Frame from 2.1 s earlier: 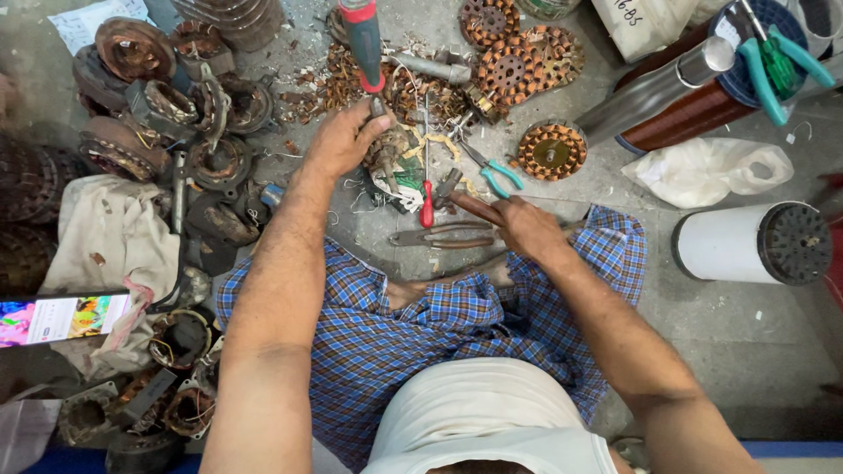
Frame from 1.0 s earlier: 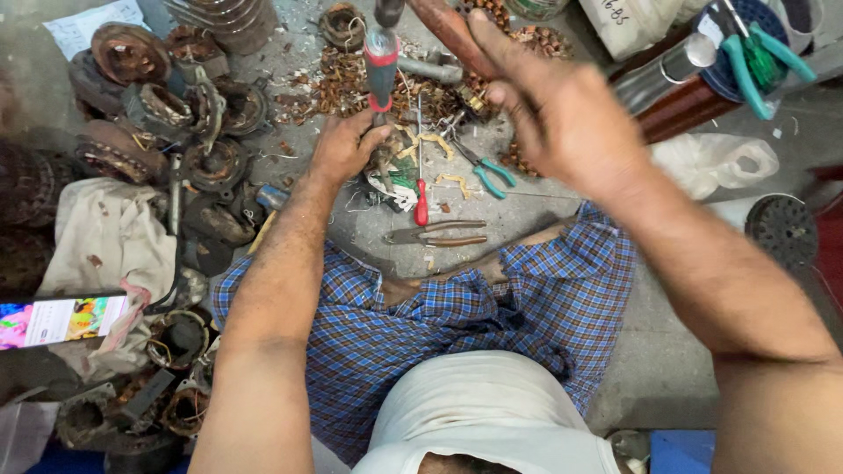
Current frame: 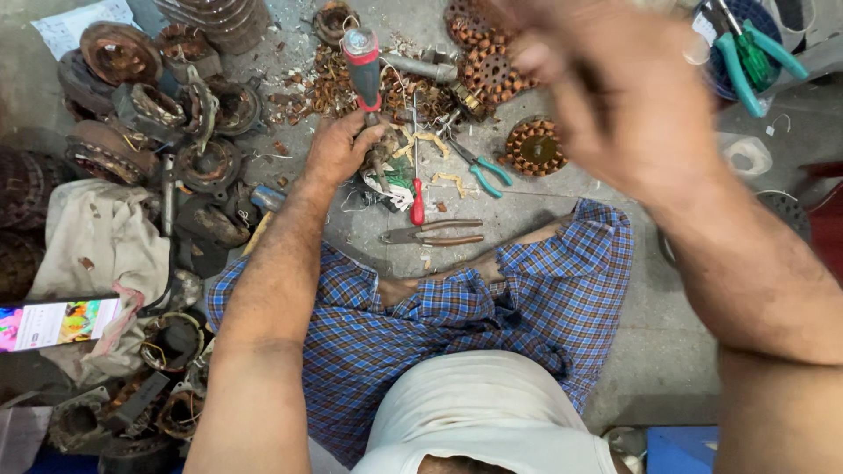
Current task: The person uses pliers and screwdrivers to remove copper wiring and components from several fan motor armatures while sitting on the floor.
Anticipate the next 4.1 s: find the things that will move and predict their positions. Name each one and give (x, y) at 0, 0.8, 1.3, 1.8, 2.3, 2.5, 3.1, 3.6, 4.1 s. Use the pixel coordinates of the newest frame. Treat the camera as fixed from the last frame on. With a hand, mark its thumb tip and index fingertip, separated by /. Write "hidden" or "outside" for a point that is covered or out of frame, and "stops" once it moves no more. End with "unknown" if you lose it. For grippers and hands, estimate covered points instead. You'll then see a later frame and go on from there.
wooden-handled hammer: (507, 13) (531, 36) (483, 175) (523, 223) stops
chisel with red and dark green handle: (367, 83) (371, 88) (359, 89) (355, 103) (433, 200) (444, 202) (437, 183) (443, 180) (441, 174)
fan motor stator with shaft and white and green wires: (383, 154) (384, 154) (387, 156) (379, 167) (380, 149) (379, 150) (377, 147) (375, 138) (386, 150)
left hand: (382, 129)/(383, 116) (385, 132)/(377, 117) (384, 136)/(380, 124) (372, 154)/(376, 118) (364, 143)/(376, 113) (367, 143)/(363, 114) (362, 136)/(370, 109) (355, 123)/(359, 108) (372, 141)/(379, 124)
right hand: (511, 78)/outside (549, 81)/(534, 51) (495, 187)/(476, 157) (327, 121)/(346, 66) (432, 225)/(447, 208) (444, 214)/(461, 195) (433, 198)/(453, 153) (436, 191)/(456, 146) (433, 187)/(450, 143)

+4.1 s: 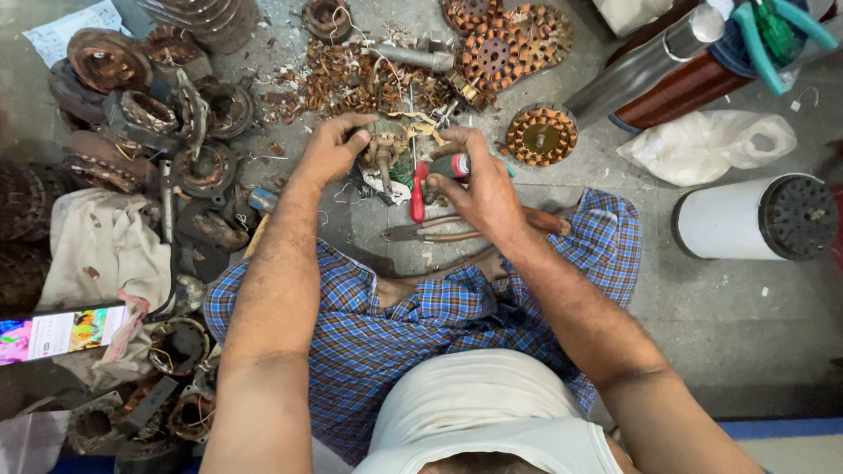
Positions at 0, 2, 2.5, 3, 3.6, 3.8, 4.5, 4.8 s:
wooden-handled hammer: (527, 216) (527, 216) (527, 216) (527, 216) (469, 142) (508, 40) (677, 57) (411, 44)
chisel with red and dark green handle: (439, 167) hidden (354, 52) (359, 73) (358, 74) (362, 73) (357, 84) (362, 94)
left hand: (369, 137)/(375, 119) (360, 126)/(374, 109) (362, 131)/(370, 110) (381, 122)/(369, 113) (378, 119)/(371, 111) (379, 121)/(375, 112) (382, 123)/(370, 120) (387, 126)/(373, 121)

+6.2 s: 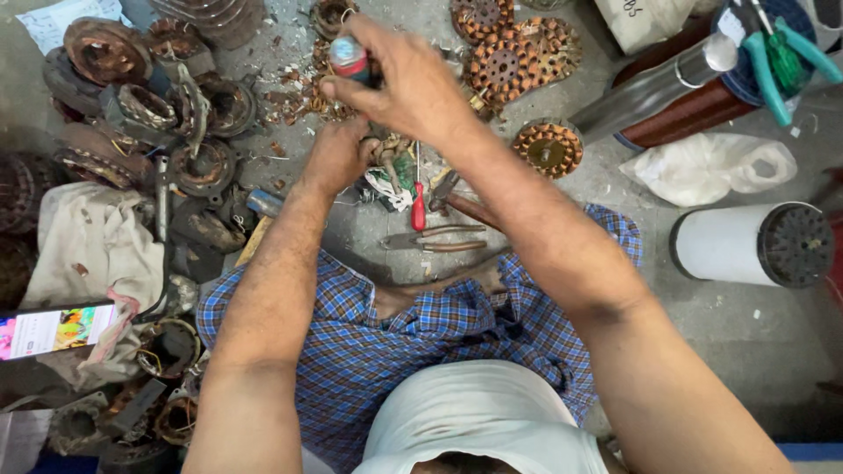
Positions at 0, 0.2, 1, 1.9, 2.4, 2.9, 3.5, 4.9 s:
wooden-handled hammer: (474, 211) (474, 211) (474, 211) (474, 211) (474, 211) (474, 211) (474, 211) (537, 82)
chisel with red and dark green handle: (356, 79) (400, 152) (453, 196) (482, 150) (430, 117) (412, 101) (404, 100) (368, 82)
fan motor stator with shaft and white and green wires: (386, 150) (372, 141) (378, 142) (381, 136) (386, 144) stops
left hand: (374, 145)/(373, 131) (372, 146)/(379, 129) (372, 136)/(368, 116) (369, 138)/(372, 120) (376, 143)/(381, 121) (377, 146)/(389, 126) (375, 145)/(386, 124) (392, 126)/(374, 125)
right hand: (334, 95)/(355, 28) (379, 165)/(389, 130) (450, 208)/(469, 179) (478, 164)/(512, 126) (422, 128)/(443, 76) (402, 115)/(414, 59) (391, 111)/(406, 63) (533, 146)/(544, 97)

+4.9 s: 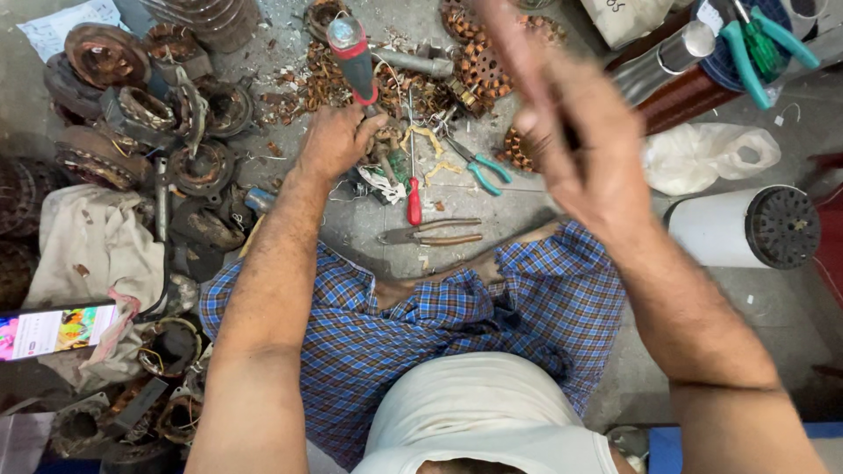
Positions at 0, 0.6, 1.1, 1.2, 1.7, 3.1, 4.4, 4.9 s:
wooden-handled hammer: (524, 68) (430, 61) (453, 53) (457, 54) (471, 59) (598, 75) (452, 197) (452, 197)
chisel with red and dark green handle: (360, 78) (365, 89) (368, 87) (363, 81) (342, 83) (371, 87) (417, 179) (453, 146)
fan motor stator with shaft and white and green wires: (381, 142) (378, 145) (382, 142) (380, 140) (379, 146) (378, 153) (363, 141) (368, 140)
left hand: (384, 121)/(366, 121) (385, 123)/(367, 125) (388, 124)/(371, 114) (386, 123)/(364, 126) (376, 122)/(364, 121) (382, 130)/(368, 118) (351, 134)/(371, 111) (357, 141)/(362, 103)
right hand: (522, 131)/(531, 82) (490, 99)/(474, 23) (521, 120)/(505, 42) (548, 97)/(551, 5) (503, 131)/(492, 67) (496, 81)/(489, 0) (410, 199)/(430, 178) (454, 163)/(487, 135)

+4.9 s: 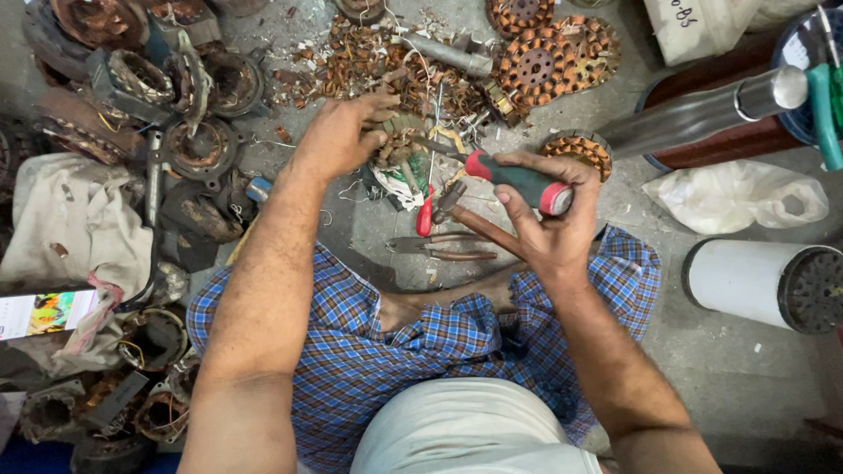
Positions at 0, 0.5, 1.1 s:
chisel with red and dark green handle: (501, 174) (503, 183) (473, 206)
fan motor stator with shaft and white and green wires: (398, 141) (397, 146) (402, 121)
left hand: (386, 141)/(396, 99) (386, 149)/(399, 115) (381, 122)/(385, 92)
right hand: (498, 193)/(542, 169) (500, 195)/(539, 167) (472, 236)/(477, 210)

